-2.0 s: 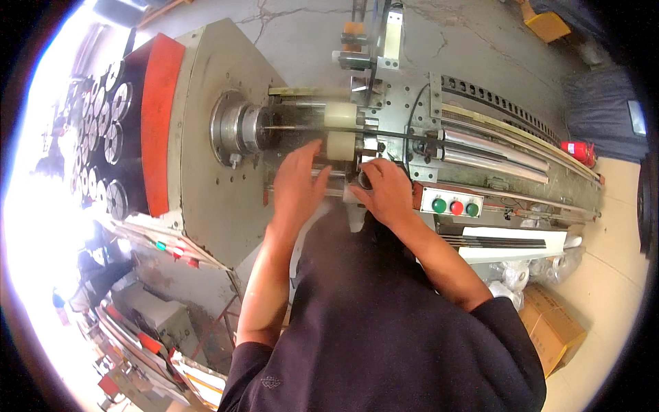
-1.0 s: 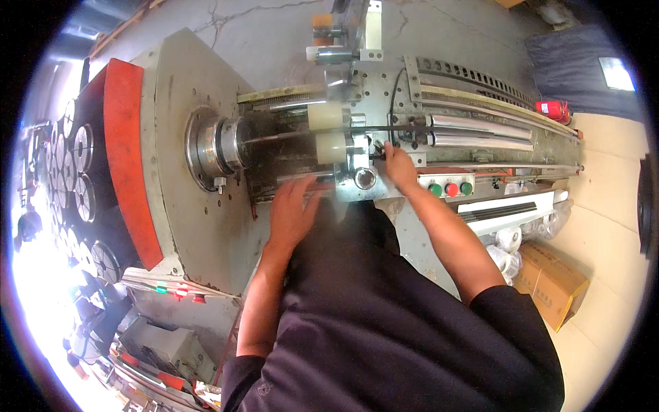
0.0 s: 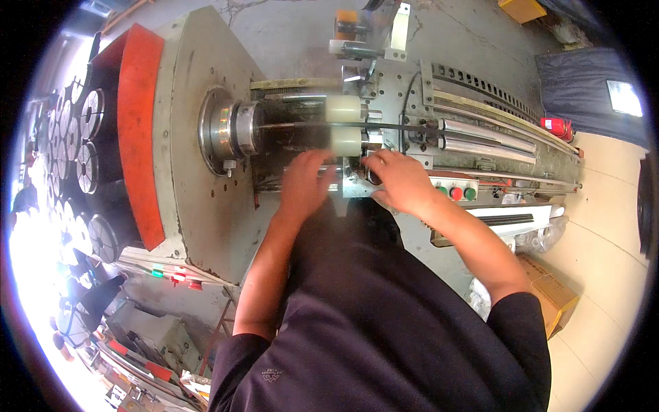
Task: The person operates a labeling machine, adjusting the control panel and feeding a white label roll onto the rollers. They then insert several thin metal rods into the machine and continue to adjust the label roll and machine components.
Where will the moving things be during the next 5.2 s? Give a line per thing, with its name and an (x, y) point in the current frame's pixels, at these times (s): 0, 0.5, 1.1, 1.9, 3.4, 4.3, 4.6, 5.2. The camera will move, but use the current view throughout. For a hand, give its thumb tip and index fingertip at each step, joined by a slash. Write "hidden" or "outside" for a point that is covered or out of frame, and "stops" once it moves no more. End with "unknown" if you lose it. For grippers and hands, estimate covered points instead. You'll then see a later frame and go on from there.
left hand: (331, 168)/(329, 155) (330, 152)/(328, 139) (337, 153)/(331, 124) (334, 117)/(315, 76) (343, 128)/(337, 84) (336, 137)/(315, 95) (341, 145)/(329, 98) (330, 166)/(314, 132)
right hand: (376, 183)/(372, 169) (370, 199)/(372, 182) (367, 177)/(376, 157) (366, 179)/(379, 168) (401, 167)/(410, 153) (372, 183)/(379, 162) (395, 154)/(400, 148) (395, 153)/(403, 163)

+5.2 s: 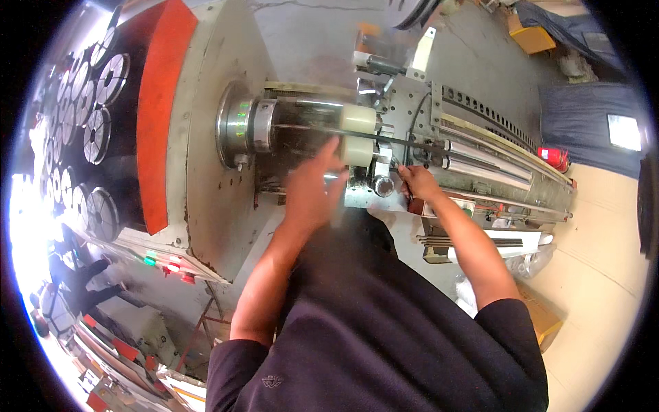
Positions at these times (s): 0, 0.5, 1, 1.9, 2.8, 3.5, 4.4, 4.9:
long thin black rod with metal tip: (407, 142) (407, 142) (407, 142) (407, 142) (407, 142) (395, 141) (456, 160) (474, 168)
sliding metal carriage with rollers: (402, 135) (402, 135) (402, 135) (402, 135) (402, 135) (394, 135) (468, 157) (468, 157)
black clamp lever: (403, 177) (405, 175) (408, 178) (415, 173) (480, 193) stops
left hand: (342, 172)/(331, 137) (364, 163)/(368, 107) (361, 168)/(371, 125) (294, 261)/(290, 251) (231, 270)/(230, 267) (292, 122)/(297, 127) (379, 136)/(384, 135) (420, 149)/(419, 146)
right hand: (399, 167)/(405, 178) (399, 165)/(404, 179) (419, 173)/(413, 180) (411, 160)/(410, 171) (388, 198)/(387, 183) (351, 191)/(349, 192) (476, 171)/(477, 159) (492, 170)/(493, 166)

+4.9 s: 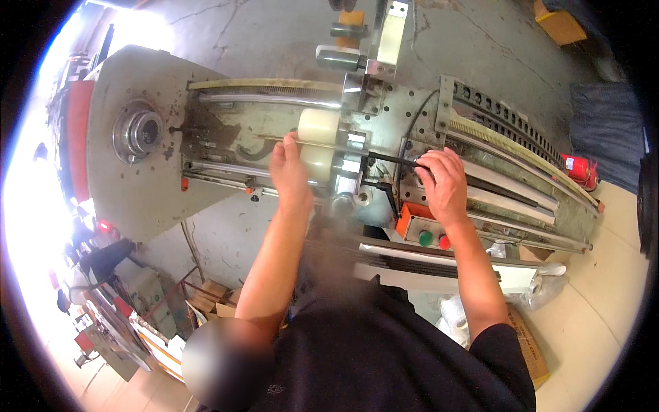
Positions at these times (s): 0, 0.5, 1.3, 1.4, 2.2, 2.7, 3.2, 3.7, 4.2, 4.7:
long thin black rod with metal tip: (414, 164) (418, 173) (422, 162) (414, 159) (386, 142) (379, 145) (377, 155) (374, 140) (373, 145) (376, 157)
sliding metal carriage with rollers: (389, 150) (389, 150) (389, 150) (415, 144) (367, 124) (362, 127) (346, 139) (350, 129) (344, 133) (340, 142)
left hand: (289, 138)/(300, 133) (282, 140)/(290, 147) (294, 137)/(297, 148) (286, 135)/(289, 149) (233, 123)/(241, 135) (227, 125)/(235, 137) (317, 213)/(306, 195) (387, 198)/(362, 169) (379, 179)/(371, 154) (389, 179)/(379, 148)
right hand: (422, 168)/(425, 162) (551, 200)/(557, 203) (556, 213)/(555, 209) (555, 215)/(555, 210) (547, 229)/(548, 222) (548, 230)/(550, 221) (535, 242)/(534, 236) (525, 226)/(531, 219) (524, 228)/(530, 223) (526, 233)/(533, 230)

